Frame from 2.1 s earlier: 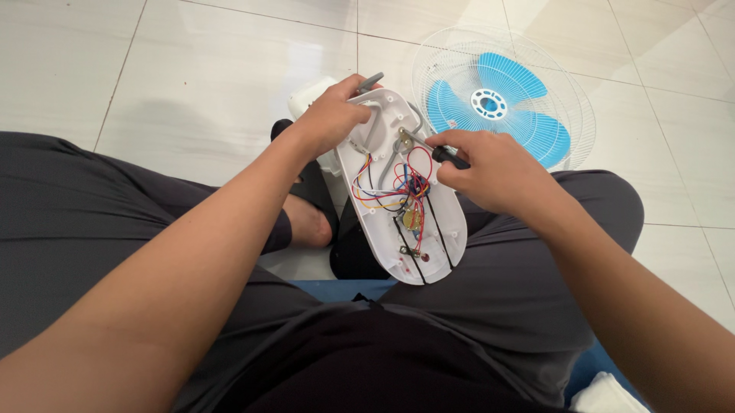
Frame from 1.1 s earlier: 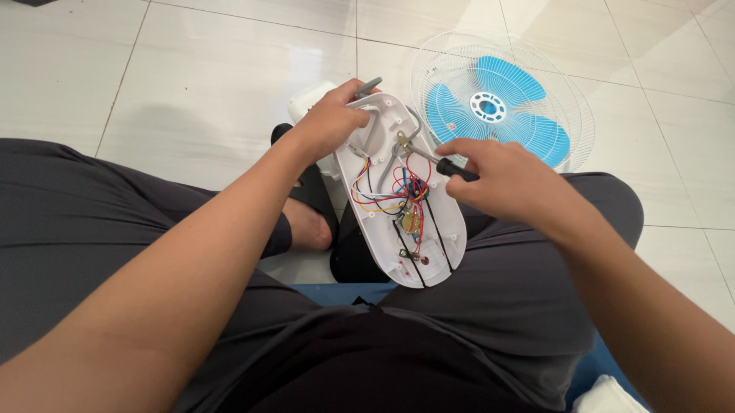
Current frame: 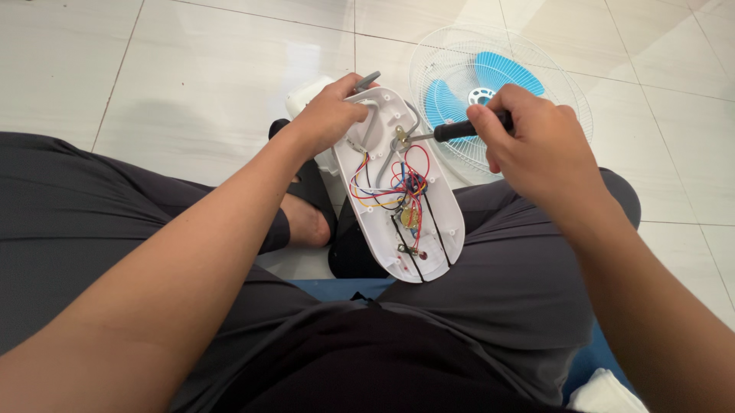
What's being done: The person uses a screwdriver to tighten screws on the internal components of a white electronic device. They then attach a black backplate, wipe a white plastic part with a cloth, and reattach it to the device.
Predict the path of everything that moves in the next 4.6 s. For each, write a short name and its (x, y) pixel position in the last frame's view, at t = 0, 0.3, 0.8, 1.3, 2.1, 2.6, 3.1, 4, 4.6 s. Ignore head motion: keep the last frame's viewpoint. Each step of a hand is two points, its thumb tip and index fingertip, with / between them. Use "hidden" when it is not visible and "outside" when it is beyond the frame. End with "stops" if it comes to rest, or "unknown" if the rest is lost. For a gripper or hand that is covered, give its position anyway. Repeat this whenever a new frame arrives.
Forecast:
right hand: (478, 118)/(488, 135) (467, 119)/(486, 118) (473, 113)/(488, 109) (470, 120)/(493, 116) (468, 125)/(487, 109) (467, 126)/(491, 119) (461, 123)/(484, 104) (476, 119)/(492, 131) (476, 127)/(499, 137)

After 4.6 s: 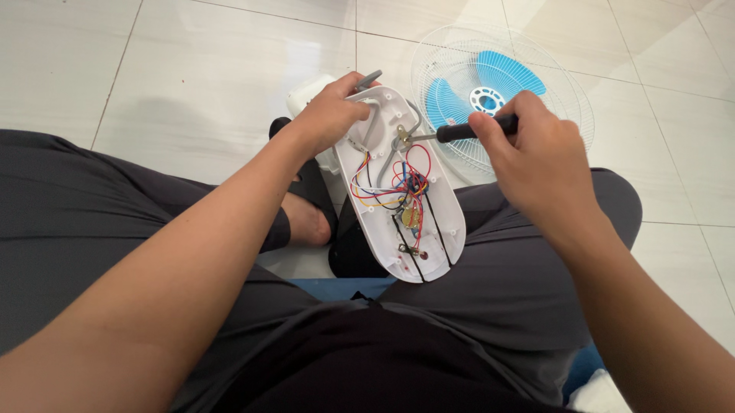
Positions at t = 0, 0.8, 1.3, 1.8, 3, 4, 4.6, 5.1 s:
black-handled screwdriver: (455, 132) (457, 134) (456, 134) (443, 154) (446, 163) (446, 141) (447, 109) (446, 123)
right hand: (480, 126)/(503, 137) (469, 130)/(493, 120) (465, 128)/(486, 122) (465, 135)/(476, 154) (448, 181)/(438, 159) (458, 161)/(444, 138) (453, 85)/(466, 81) (463, 117)/(478, 98)

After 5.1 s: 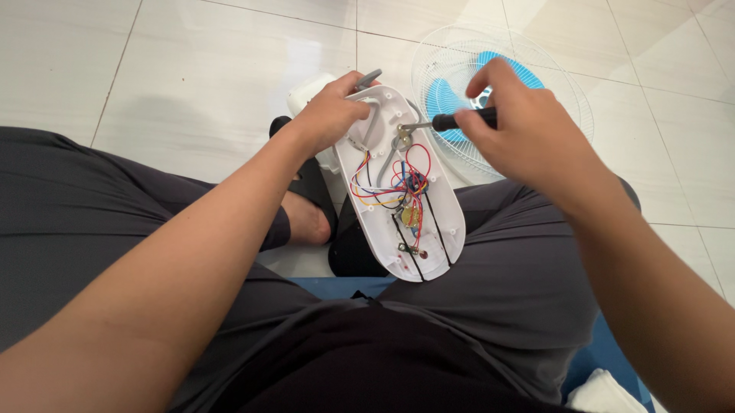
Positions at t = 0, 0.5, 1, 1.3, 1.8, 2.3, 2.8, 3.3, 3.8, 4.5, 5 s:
black-handled screwdriver: (446, 122) (444, 101) (443, 108) (442, 108) (447, 114) (450, 113) (448, 138) (443, 136) (424, 166) (439, 157) (448, 132)
right hand: (462, 115)/(478, 96) (461, 70)/(487, 82) (458, 83)/(476, 95) (460, 84)/(473, 93) (470, 77)/(480, 96) (472, 86)/(474, 98) (466, 142)/(470, 148) (465, 131)/(468, 132) (430, 198)/(412, 145) (449, 190)/(433, 146) (464, 121)/(481, 125)

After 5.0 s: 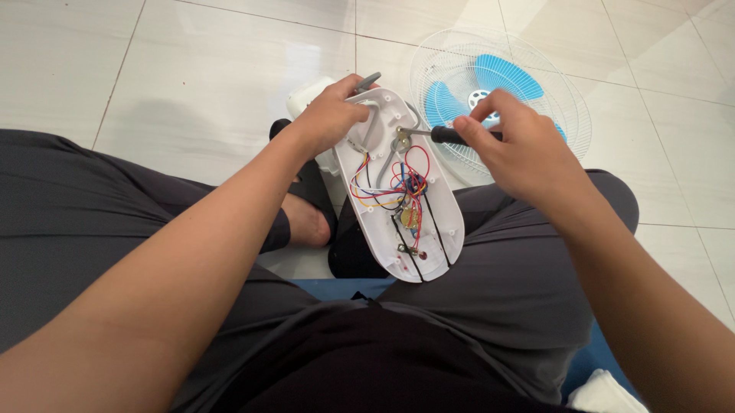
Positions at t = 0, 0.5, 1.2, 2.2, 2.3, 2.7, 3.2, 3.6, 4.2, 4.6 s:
black-handled screwdriver: (446, 135) (448, 124) (444, 120) (442, 117) (442, 116) (445, 118) (446, 118) (446, 118) (444, 113) (440, 108)
right hand: (461, 124)/(478, 129) (460, 118)/(479, 97) (469, 119)/(481, 110) (450, 102)/(475, 114) (461, 108)/(478, 92) (469, 93)/(490, 111) (467, 105)/(487, 113) (467, 104)/(484, 99) (463, 108)/(482, 103) (454, 97)/(477, 98)

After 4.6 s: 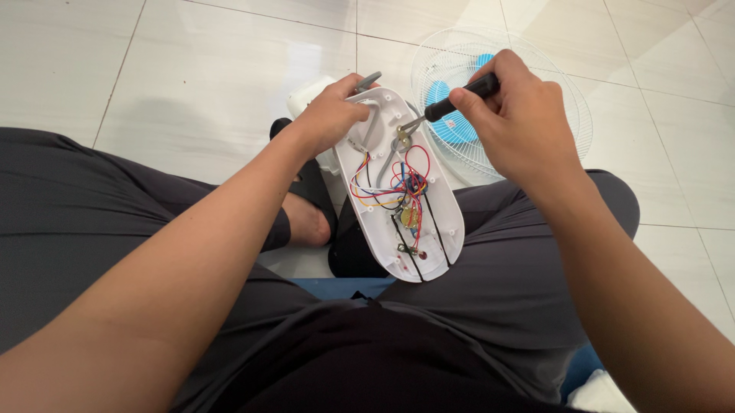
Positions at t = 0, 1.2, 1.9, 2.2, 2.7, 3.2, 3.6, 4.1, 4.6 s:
black-handled screwdriver: (442, 108) (449, 116) (422, 131) (473, 123) (389, 194) (369, 202) stops
left hand: (364, 113)/(375, 92) (363, 114)/(375, 94) (362, 111)/(363, 80) (350, 95)/(347, 75) (305, 82)/(343, 118) (309, 80)/(344, 100) (305, 84)/(336, 124) (308, 83)/(341, 93) (307, 85)/(341, 97)
right hand: (456, 96)/(479, 97) (456, 126)/(469, 116) (400, 150)/(409, 162) (458, 134)/(463, 144) (375, 183)/(366, 193) (384, 227)/(370, 230) (370, 227)/(376, 219) (378, 216)/(365, 225) (368, 224)/(373, 223)

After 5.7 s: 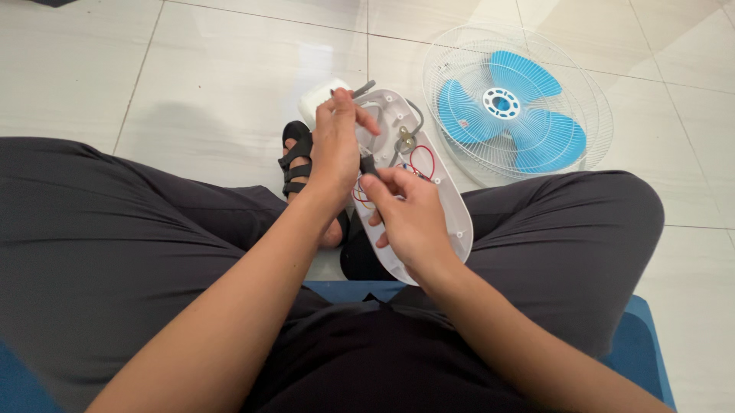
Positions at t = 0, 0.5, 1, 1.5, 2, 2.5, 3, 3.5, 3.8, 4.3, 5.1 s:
black-handled screwdriver: (366, 163) (360, 154) (446, 160) (449, 259) (448, 260) (441, 247) (447, 250) (446, 251) (448, 254) (444, 247) (439, 268)
left hand: (337, 90)/(355, 100) (340, 89)/(354, 95) (355, 94)/(377, 107) (364, 113)/(341, 94) (367, 116)/(344, 95) (366, 117)/(343, 95) (353, 109)/(344, 98) (308, 104)/(344, 96) (310, 103)/(344, 97) (314, 105)/(346, 98) (316, 105)/(343, 98)
right hand: (363, 180)/(360, 183) (373, 146)/(359, 146) (450, 176)/(432, 149) (454, 273)/(439, 247) (456, 275)/(436, 244) (444, 248)/(451, 238) (460, 247)/(472, 244) (453, 250)/(465, 242) (460, 272)/(461, 238) (448, 245)/(467, 227) (442, 276)/(436, 257)

